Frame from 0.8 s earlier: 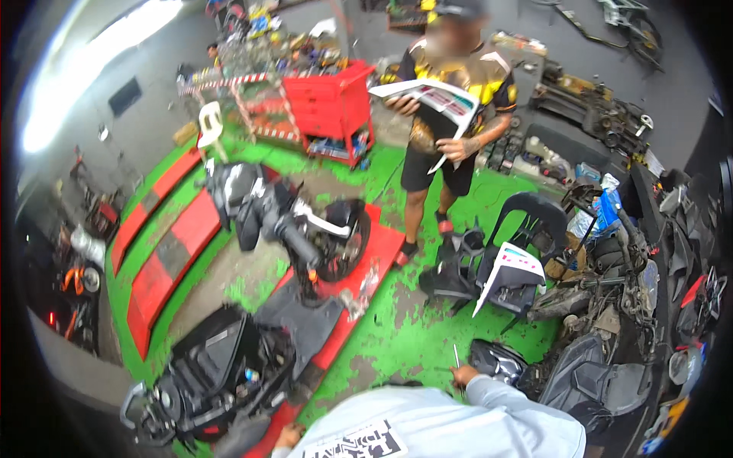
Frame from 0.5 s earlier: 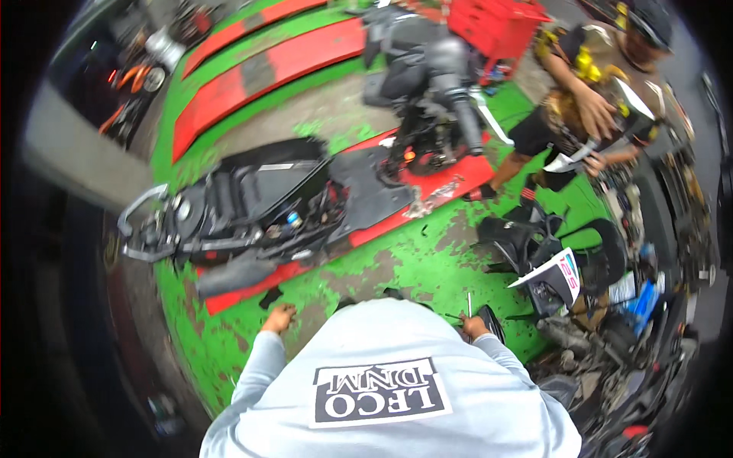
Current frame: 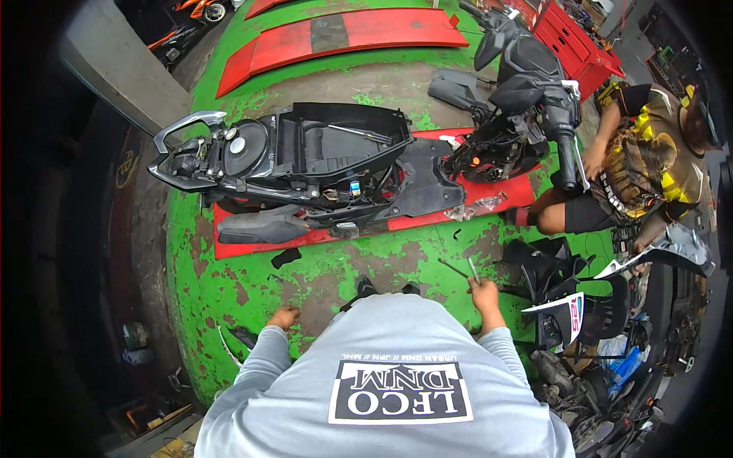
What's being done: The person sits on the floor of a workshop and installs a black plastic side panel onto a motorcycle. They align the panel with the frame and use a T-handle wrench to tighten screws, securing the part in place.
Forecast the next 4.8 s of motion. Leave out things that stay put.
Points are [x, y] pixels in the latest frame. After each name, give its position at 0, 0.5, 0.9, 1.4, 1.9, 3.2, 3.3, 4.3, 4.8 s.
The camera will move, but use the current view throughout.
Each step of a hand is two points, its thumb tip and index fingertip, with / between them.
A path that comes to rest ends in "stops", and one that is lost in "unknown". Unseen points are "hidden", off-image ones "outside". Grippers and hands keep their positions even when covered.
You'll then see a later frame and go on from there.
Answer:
metal T-handle wrench: [459, 271] [410, 141] [355, 132] [353, 134] [350, 138] [350, 138] [350, 138] hidden hidden
left hand: [300, 310]/[300, 308] [297, 303]/[296, 300] [302, 356]/[303, 354] [318, 337]/[319, 335] [342, 339]/[343, 341] [319, 361]/[320, 362] [301, 371]/[303, 371] [192, 344]/[194, 344] [125, 286]/[125, 285]
right hand: [470, 278]/[472, 285] [456, 138]/[444, 154] [385, 121]/[376, 135] [377, 130]/[389, 132] [435, 105]/[434, 102] [307, 223]/[299, 217] [326, 229]/[324, 226] [190, 221]/[194, 222] [210, 238]/[216, 242]

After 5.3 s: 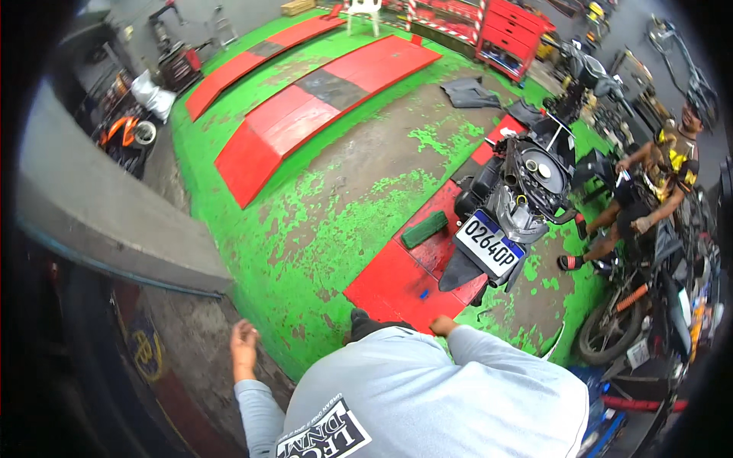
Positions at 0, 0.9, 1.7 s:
left hand: [253, 331]/[247, 322] [206, 182]/[207, 186] [320, 95]/[319, 99]
right hand: [429, 332]/[432, 329] [363, 268]/[362, 277] [411, 116]/[414, 125]

